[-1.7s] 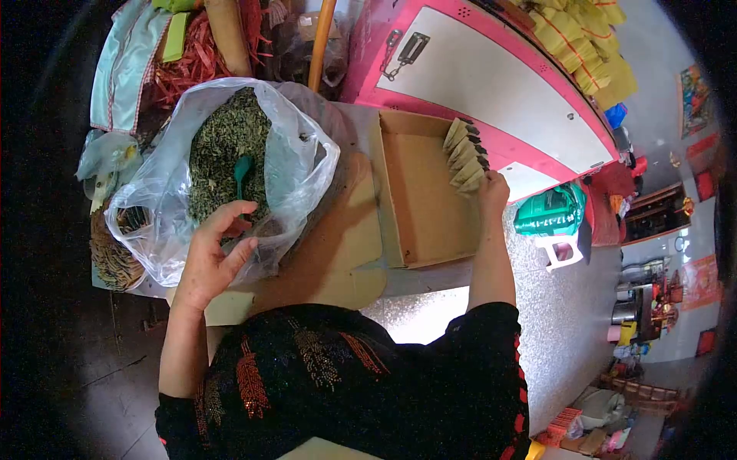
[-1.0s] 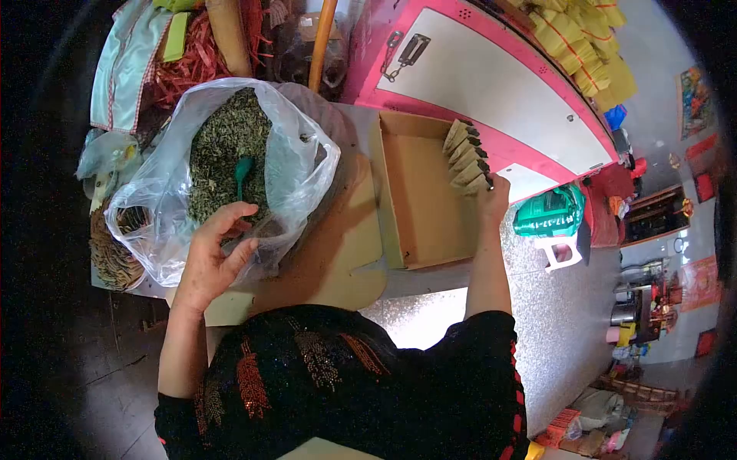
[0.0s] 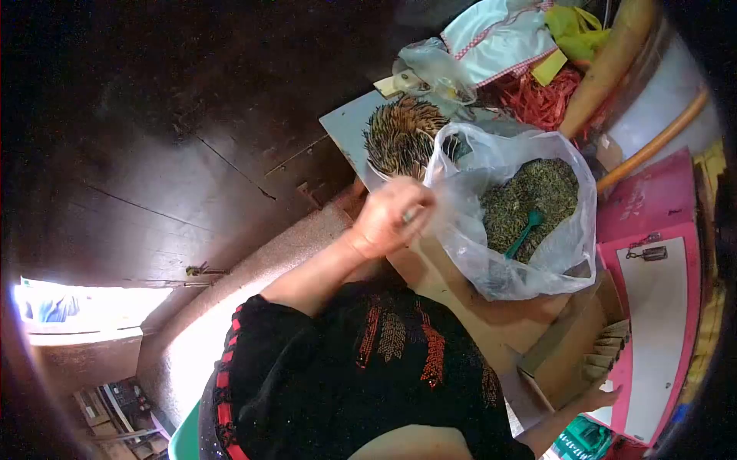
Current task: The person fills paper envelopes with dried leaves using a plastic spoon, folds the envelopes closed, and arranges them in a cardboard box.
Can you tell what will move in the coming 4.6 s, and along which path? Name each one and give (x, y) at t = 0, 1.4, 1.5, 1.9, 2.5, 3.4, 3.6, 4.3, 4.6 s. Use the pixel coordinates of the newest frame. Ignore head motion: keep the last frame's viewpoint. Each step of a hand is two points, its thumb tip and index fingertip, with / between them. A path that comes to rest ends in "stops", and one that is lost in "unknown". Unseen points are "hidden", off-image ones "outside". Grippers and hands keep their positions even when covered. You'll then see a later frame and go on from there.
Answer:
left hand: (430, 210)/(430, 203) (409, 135)/(400, 131) (408, 136)/(398, 132) (410, 130)/(403, 126) (411, 125)/(407, 125) (414, 115)/(410, 113) (410, 118)/(406, 115) (415, 112)/(404, 111) (405, 109)/(402, 108)
right hand: (609, 372)/(624, 383) (593, 331)/(606, 320) (592, 331)/(603, 322) (589, 331)/(600, 320) (584, 328)/(589, 318) (575, 305)/(581, 298) (561, 281)/(566, 271) (555, 273)/(556, 263) (537, 274)/(537, 264)

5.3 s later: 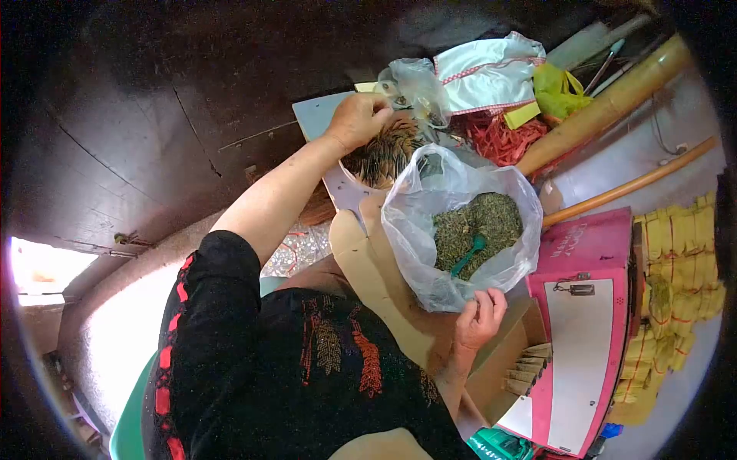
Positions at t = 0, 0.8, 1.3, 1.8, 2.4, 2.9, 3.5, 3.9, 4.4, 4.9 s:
green plastic spoon: (471, 252) (471, 252) (471, 252) (471, 252) (471, 252) (471, 252) (471, 252) (471, 252) (487, 263) (500, 244)
brown paper envelope: (394, 120) (456, 203) (455, 221) (446, 218) (455, 235) (461, 252) (474, 250) (458, 224) (455, 220) (471, 220)
left hand: (388, 113)/(385, 113) (445, 163)/(437, 170) (457, 246)/(464, 234) (451, 226)/(463, 207) (438, 227)/(464, 204) (448, 250)/(468, 232) (456, 266)/(474, 239) (443, 247)/(458, 214) (443, 246)/(459, 213) (456, 238)/(466, 204)
right hand: (477, 301)/(479, 291) (466, 241)/(479, 220) (452, 234)/(451, 227) (463, 240)/(479, 220) (454, 257)/(460, 243) (437, 275)/(451, 246) (466, 273)/(471, 251) (504, 262)/(507, 246) (484, 257)/(485, 248) (498, 236)/(491, 236)

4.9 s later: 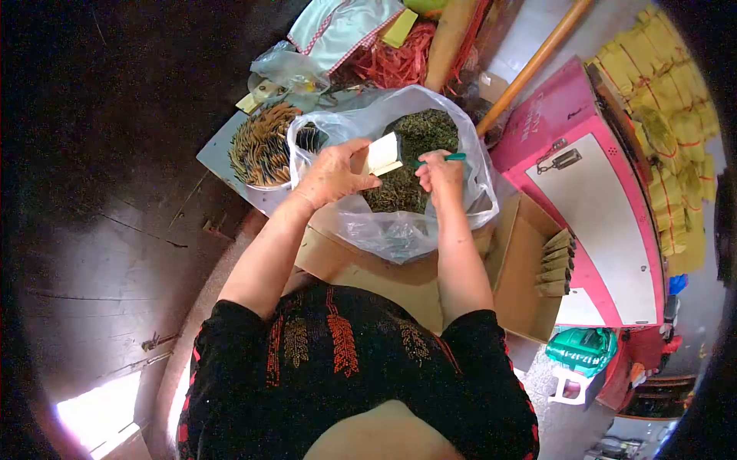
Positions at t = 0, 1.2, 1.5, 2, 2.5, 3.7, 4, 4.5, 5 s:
green plastic spoon: (435, 160) (444, 163) (439, 154) (450, 149) (430, 160) (454, 158) (433, 164) (449, 152) (443, 150)
brown paper envelope: (380, 156) (395, 163) (409, 156) (394, 155) stops
left hand: (374, 183)/(367, 145) (384, 183)/(377, 160) (402, 176)/(395, 154) (396, 174)/(389, 145) (395, 176)/(388, 142) (394, 175)/(387, 147) stops
right hand: (429, 154)/(423, 158) (441, 157)/(432, 159) (430, 152)/(426, 152) (458, 145)/(454, 143) (430, 153)/(425, 157) (456, 151)/(451, 153) (433, 158)/(428, 161) (456, 145)/(449, 146) (440, 149)/(436, 148)

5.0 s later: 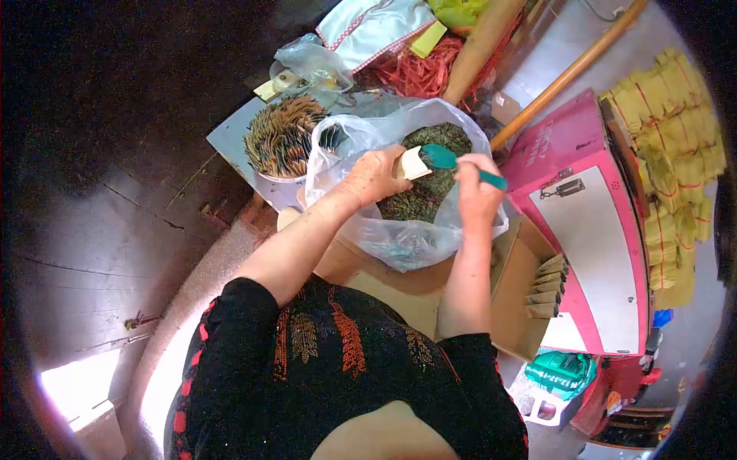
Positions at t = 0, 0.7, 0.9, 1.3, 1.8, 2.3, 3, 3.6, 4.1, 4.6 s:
green plastic spoon: (461, 166) (423, 190) stops
brown paper envelope: (411, 164) (434, 161) (441, 169) (449, 179) (569, 276) (548, 324) (548, 317) (547, 316) (550, 318) (544, 319)
left hand: (409, 186)/(403, 160) (426, 185)/(423, 144) (430, 198)/(430, 149) (435, 190)/(435, 161) (453, 229)/(464, 192) (457, 232)/(470, 209) (452, 232)/(465, 215) stops
right hand: (460, 165)/(455, 163) (457, 173)/(460, 155) (456, 174)/(461, 165) (456, 173)/(458, 166) (555, 275)/(558, 271) (549, 328)/(551, 327) (550, 320)/(551, 320) (549, 318)/(551, 317) (548, 322)/(556, 318) (547, 323)/(559, 324)

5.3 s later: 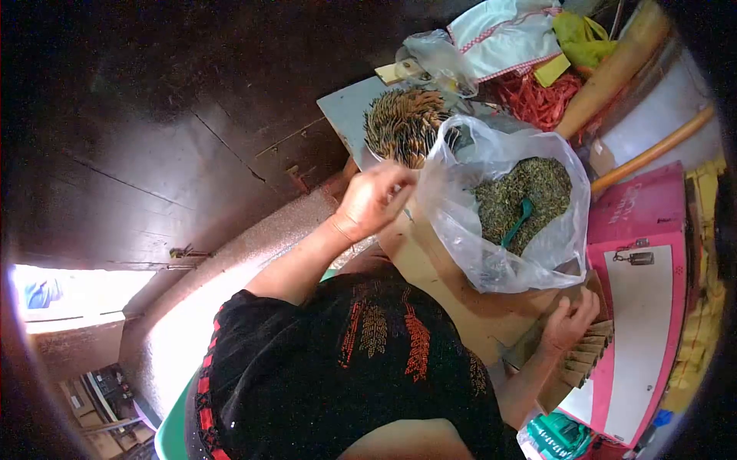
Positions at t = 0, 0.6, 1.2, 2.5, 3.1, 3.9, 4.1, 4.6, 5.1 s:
left hand: (410, 189)/(412, 182) (408, 106)/(406, 101) (432, 94)/(425, 91) (444, 105)/(445, 98) (435, 108)/(440, 95) (428, 109)/(426, 109) (425, 103)/(422, 91) (422, 95)/(423, 92) (428, 95)/(424, 92)
right hand: (572, 300)/(587, 289) (555, 289)/(562, 276) (547, 289)/(552, 277) (535, 258)/(538, 252) (538, 274)/(541, 265) (530, 270)/(528, 264) (527, 271)/(526, 266) (523, 275)/(521, 272) (521, 276)/(520, 273)

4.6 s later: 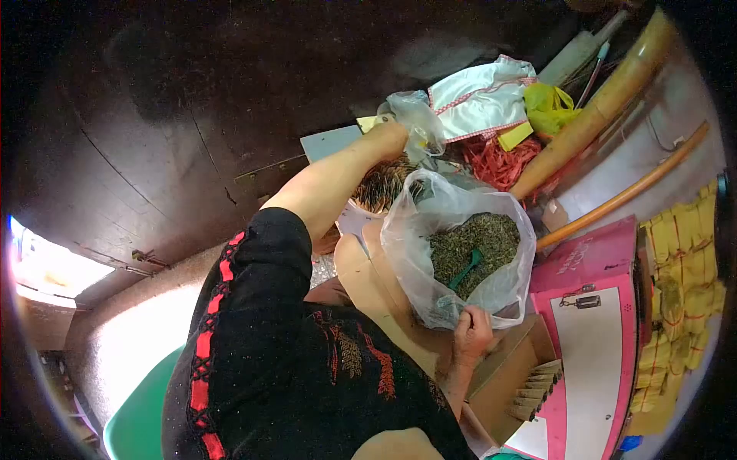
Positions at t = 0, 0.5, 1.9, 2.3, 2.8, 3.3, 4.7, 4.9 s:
brown paper envelope: hidden hidden (424, 131) (475, 252) (471, 262) (463, 264) (469, 273) (467, 274)
left hand: (396, 149)/(397, 146) (401, 150)/(397, 147) (429, 99)/(416, 102) (492, 227)/(478, 226) (475, 277)/(483, 264) (469, 277)/(476, 262) (458, 285)/(473, 265) (455, 282)/(475, 264)
right hand: (469, 312)/(468, 310) (467, 313)/(467, 310) (475, 314)/(475, 309) (476, 271)/(483, 259) (474, 279)/(478, 272) (483, 280)/(496, 267) (480, 288)/(486, 277) (462, 293)/(472, 277)

